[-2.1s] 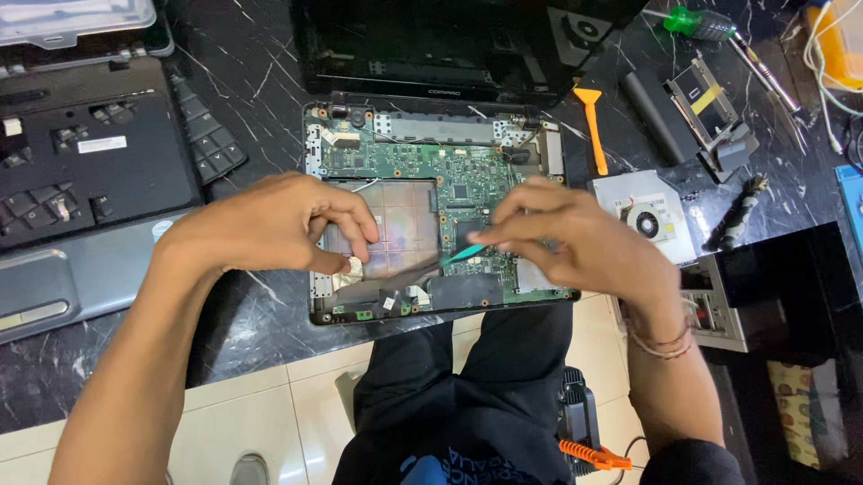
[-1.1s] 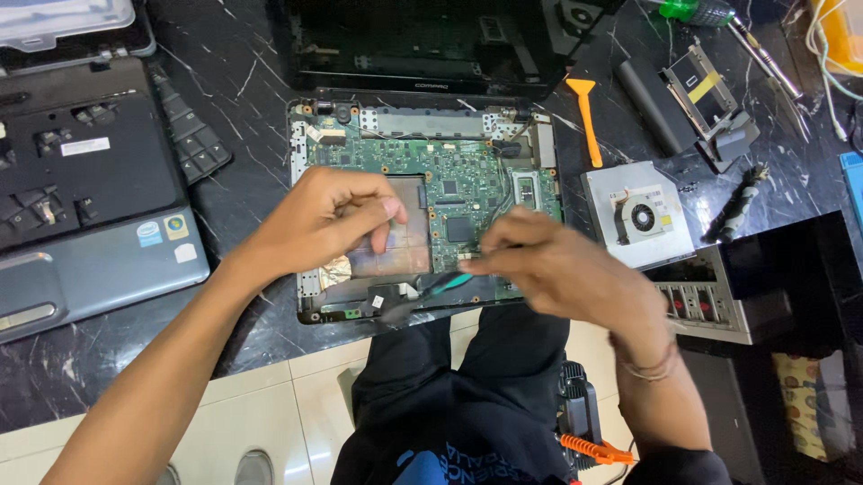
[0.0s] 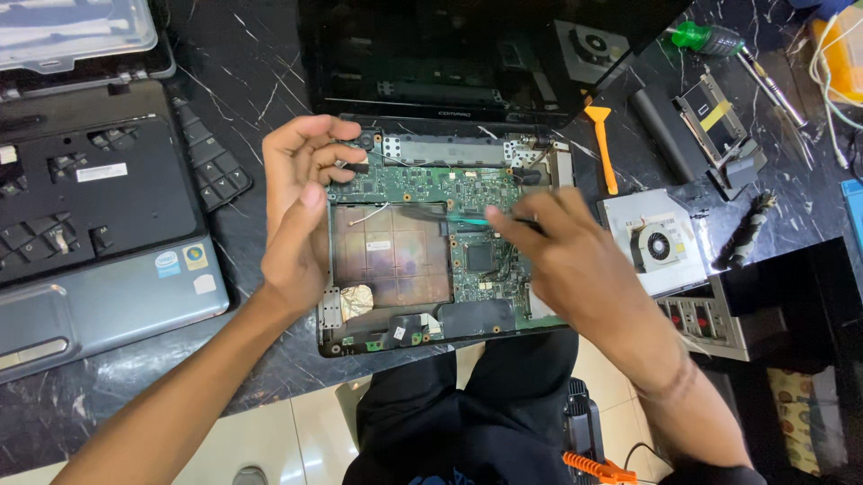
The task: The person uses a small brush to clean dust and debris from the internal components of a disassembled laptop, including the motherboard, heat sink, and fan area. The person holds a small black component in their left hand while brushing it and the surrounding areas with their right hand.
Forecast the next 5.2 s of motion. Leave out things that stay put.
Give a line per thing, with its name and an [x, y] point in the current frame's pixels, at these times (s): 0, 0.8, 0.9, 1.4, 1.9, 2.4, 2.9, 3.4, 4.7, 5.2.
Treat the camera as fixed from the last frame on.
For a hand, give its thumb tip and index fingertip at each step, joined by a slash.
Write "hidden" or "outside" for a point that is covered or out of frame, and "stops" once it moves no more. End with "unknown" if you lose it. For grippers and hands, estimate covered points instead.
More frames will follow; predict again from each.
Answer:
black and teal toothbrush: [471, 221] [447, 231] [473, 230] [502, 230] [469, 180] [479, 177] [458, 181] [490, 175] [587, 202] [568, 208]
left hand: [316, 193]/[328, 130] [312, 185]/[326, 130] [312, 185]/[330, 135] [396, 196]/[389, 144] [411, 195]/[384, 125] [408, 191]/[377, 118] [410, 191]/[390, 125] [403, 192]/[381, 128] [511, 182]/[521, 158] [516, 196]/[518, 182]
right hand: [561, 247]/[490, 210] [512, 253]/[459, 228] [531, 247]/[482, 224] [547, 256]/[512, 225] [523, 229]/[487, 177] [532, 228]/[503, 178] [513, 230]/[479, 178] [546, 228]/[504, 180] [615, 249]/[599, 204] [597, 254]/[581, 211]

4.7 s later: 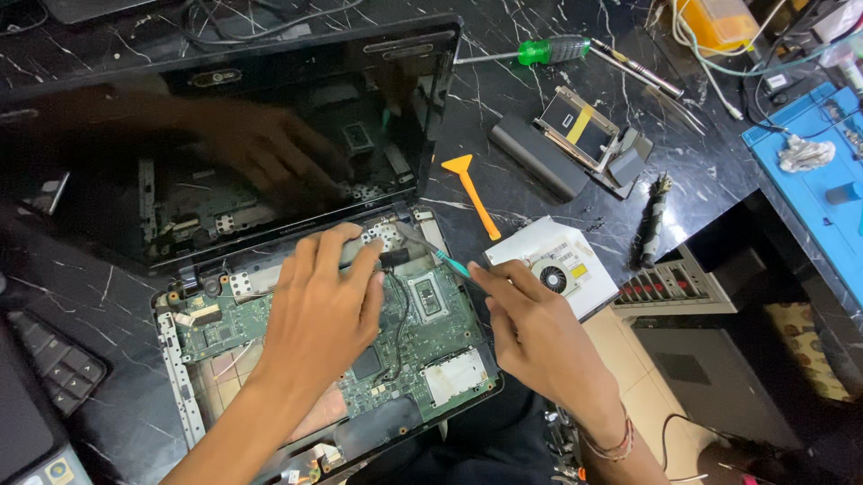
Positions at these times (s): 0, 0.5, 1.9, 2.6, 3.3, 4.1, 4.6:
black and teal toothbrush: [458, 268] [447, 275] [495, 265] [447, 280] [437, 286] [456, 263] [442, 277]
small black laptop component: [394, 256] [399, 266] [387, 260] [377, 243] [368, 249] [368, 248] [377, 252]
left hand: [373, 275]/[375, 248] [384, 286]/[382, 272] [366, 262]/[383, 251] [355, 246]/[375, 246] [355, 253]/[362, 264] [344, 251]/[356, 256] [374, 266]/[371, 249]
right hand: [499, 308]/[470, 267] [487, 315]/[463, 273] [539, 299]/[509, 269] [475, 314]/[457, 282] [469, 314]/[451, 286] [484, 299]/[469, 266] [478, 309]/[454, 279]

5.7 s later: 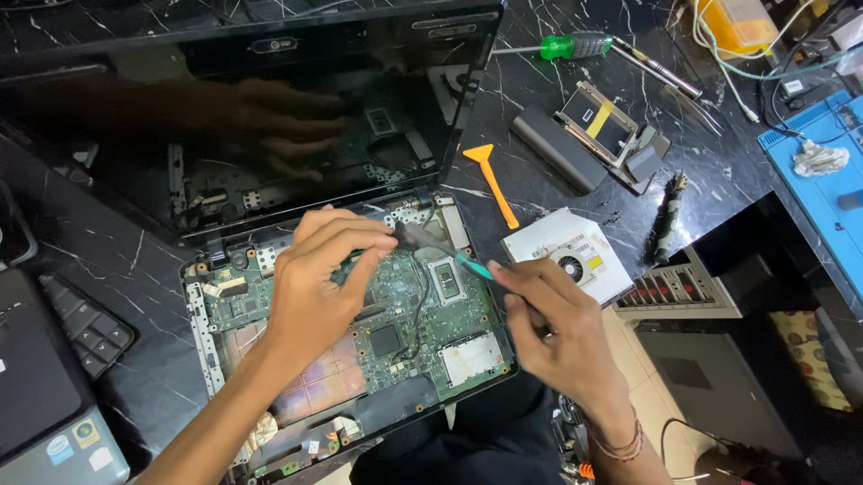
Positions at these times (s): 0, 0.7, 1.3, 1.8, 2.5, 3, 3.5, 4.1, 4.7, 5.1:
black and teal toothbrush: [477, 268] [475, 267] [474, 267] [473, 264] [454, 268] [460, 276] [421, 298] [458, 277] [476, 262] [482, 261]
small black laptop component: [401, 236] [391, 233] [378, 228] [380, 240] [382, 254] [387, 250] [384, 255] [388, 250] [389, 254] [373, 243]
left hand: [387, 249]/[394, 245] [366, 237]/[391, 210] [353, 226]/[380, 223] [373, 236]/[386, 253] [393, 265]/[372, 263] [388, 265]/[387, 247] [390, 265]/[391, 250] [384, 263]/[393, 247] [385, 268]/[387, 252] [373, 256]/[383, 218]
right hand: [510, 299]/[488, 271] [506, 294]/[483, 271] [506, 292]/[482, 269] [507, 289]/[483, 267] [493, 295]/[466, 276] [502, 303]/[471, 284] [477, 322]/[431, 301] [497, 308]/[465, 283] [514, 287]/[484, 266] [520, 286]/[491, 264]

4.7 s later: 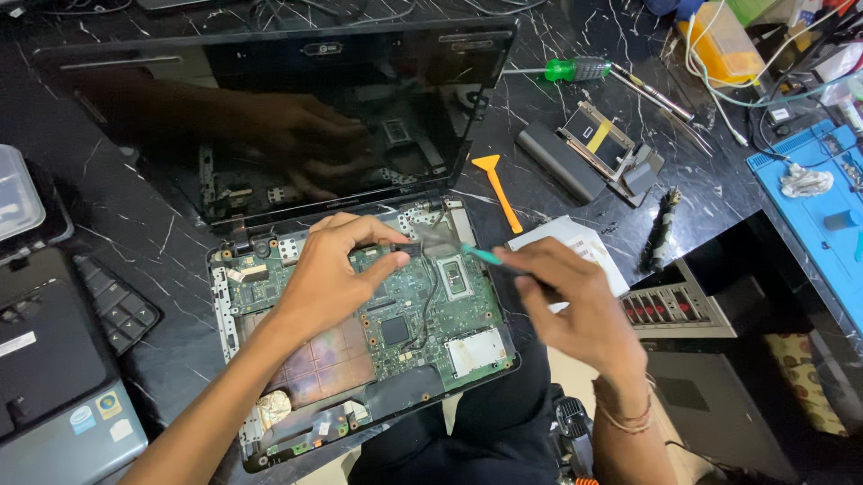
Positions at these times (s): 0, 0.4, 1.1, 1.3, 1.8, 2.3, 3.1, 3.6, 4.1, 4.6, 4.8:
black and teal toothbrush: [485, 256] [491, 255] [463, 254] [465, 251] [453, 268] [457, 260] [447, 256] [458, 255] [459, 256] [446, 260] [446, 256]
small black laptop component: [405, 247] [391, 235] [383, 229] [384, 230] [381, 236] [379, 238] [382, 231] [372, 235] [370, 243] stops
left hand: [400, 260]/[402, 244] [390, 247]/[401, 212] [381, 243]/[395, 221] [379, 240]/[390, 221] [387, 245]/[379, 236] [372, 244]/[370, 248] [390, 245]/[380, 221] [383, 252]/[363, 235] [374, 260]/[356, 243] [380, 259]/[366, 243] [380, 259]/[365, 240]
right hand: [520, 281]/[493, 260] [526, 280]/[499, 258] [495, 281]/[470, 252] [496, 275]/[473, 247] [486, 282]/[461, 266] [495, 284]/[467, 261] [480, 282]/[454, 259] [487, 289]/[468, 260] [493, 271]/[473, 251] [476, 274]/[459, 257] [474, 273]/[457, 252]

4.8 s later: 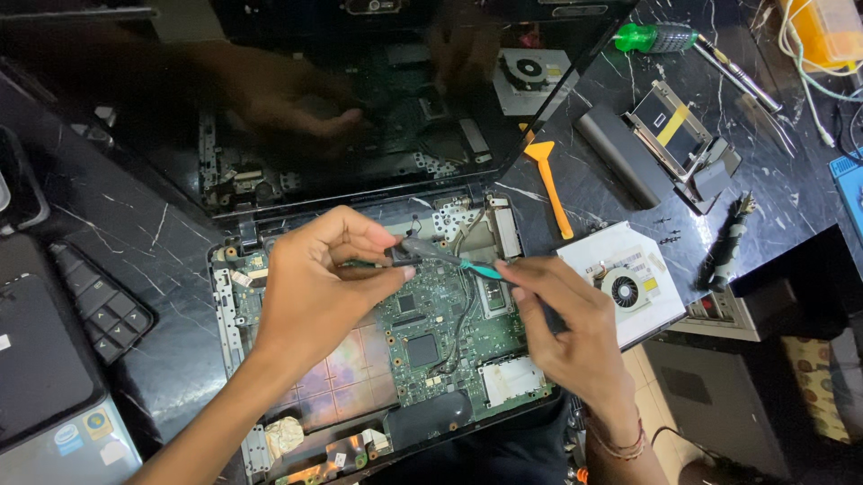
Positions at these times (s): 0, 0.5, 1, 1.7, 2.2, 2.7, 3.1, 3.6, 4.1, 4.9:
black and teal toothbrush: [484, 271] [490, 268] [501, 265] [502, 265] [502, 260] [495, 257] [476, 263] [479, 272] [500, 257] [489, 268]
left hand: [408, 271]/[391, 250] [410, 276]/[396, 256] [411, 270]/[383, 256] [421, 277]/[402, 261] [421, 276]/[398, 268] [418, 273]/[394, 263] [422, 277]/[393, 270] [423, 280]/[392, 274] [421, 278]/[395, 269] [426, 283]/[397, 273]
right hand: [516, 293]/[499, 268] [527, 281]/[502, 264] [536, 284]/[513, 262] [539, 278]/[515, 263] [537, 276]/[514, 258] [529, 267]/[508, 253] [509, 274]/[490, 257] [512, 290]/[487, 267] [533, 277]/[512, 257] [527, 291]/[505, 267]

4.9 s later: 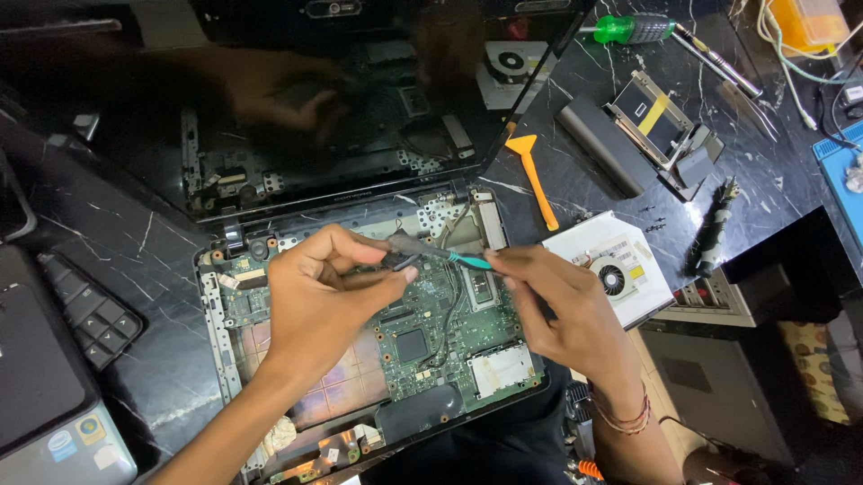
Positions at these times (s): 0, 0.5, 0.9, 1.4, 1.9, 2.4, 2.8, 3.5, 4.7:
small black laptop component: [401, 251] [397, 250] [398, 250] [394, 252] [406, 249] [410, 247] [401, 236] [395, 235] [392, 234]
left hand: [411, 277]/[382, 268] [408, 274]/[379, 265] [408, 273]/[378, 269] [404, 273]/[372, 270] [397, 256]/[387, 237] [406, 265]/[402, 220] [404, 264]/[389, 216] [403, 266]/[374, 228] [402, 262]/[372, 227]
right hand: [512, 282]/[489, 259] [495, 277]/[479, 258] [520, 276]/[506, 253] [501, 277]/[483, 256] [503, 280]/[487, 258] [498, 278]/[481, 254] [506, 270]/[487, 253] [506, 279]/[487, 261] [513, 284]/[492, 260]

